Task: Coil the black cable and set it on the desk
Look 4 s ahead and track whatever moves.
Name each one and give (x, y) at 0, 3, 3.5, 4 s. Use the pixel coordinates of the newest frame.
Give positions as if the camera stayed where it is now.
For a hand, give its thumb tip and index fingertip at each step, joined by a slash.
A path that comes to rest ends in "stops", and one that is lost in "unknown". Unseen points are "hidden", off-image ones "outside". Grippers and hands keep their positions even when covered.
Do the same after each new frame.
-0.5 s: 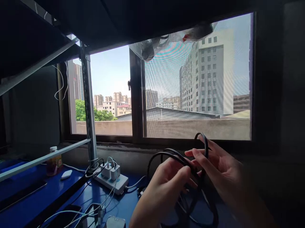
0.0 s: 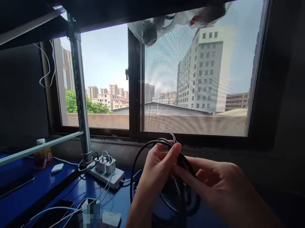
black HDMI cable: (167, 176) (164, 166) (167, 174) (197, 151)
left hand: (187, 142)/(178, 147) (151, 139)/(159, 165) (153, 135)/(157, 161) (103, 131)/(119, 163)
right hand: (172, 166)/(169, 169) (186, 156)/(182, 135) (161, 160)/(160, 138) (195, 135)/(207, 117)

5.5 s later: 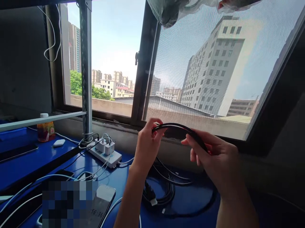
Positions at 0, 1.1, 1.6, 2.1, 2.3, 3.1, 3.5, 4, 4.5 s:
black HDMI cable: (183, 161) (209, 144) (199, 135) (207, 131) (187, 128) (180, 142) (179, 142) (174, 141) (171, 139)
left hand: (165, 127)/(163, 125) (180, 141)/(183, 153) (183, 143)/(183, 161) (177, 129)/(182, 140) (164, 117)/(170, 130) (168, 128)/(169, 129) (170, 122)/(168, 119) (165, 117)/(155, 135) (165, 117)/(160, 131)
right hand: (184, 135)/(180, 132) (222, 131)/(213, 117) unknown

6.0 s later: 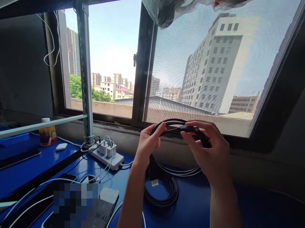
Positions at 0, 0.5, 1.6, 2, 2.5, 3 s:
black HDMI cable: (179, 147) (180, 147) (159, 177) (160, 178) (161, 177) (162, 181)
left hand: (171, 119)/(164, 132) (174, 120)/(169, 137) (149, 168)/(146, 168) (150, 157)/(146, 158) (151, 169)/(146, 162) (145, 176)/(146, 163)
right hand: (182, 130)/(184, 126) (193, 123)/(197, 124) (169, 171)/(170, 164) (169, 164)/(171, 166) (166, 162)/(168, 161) (167, 164)/(168, 164)

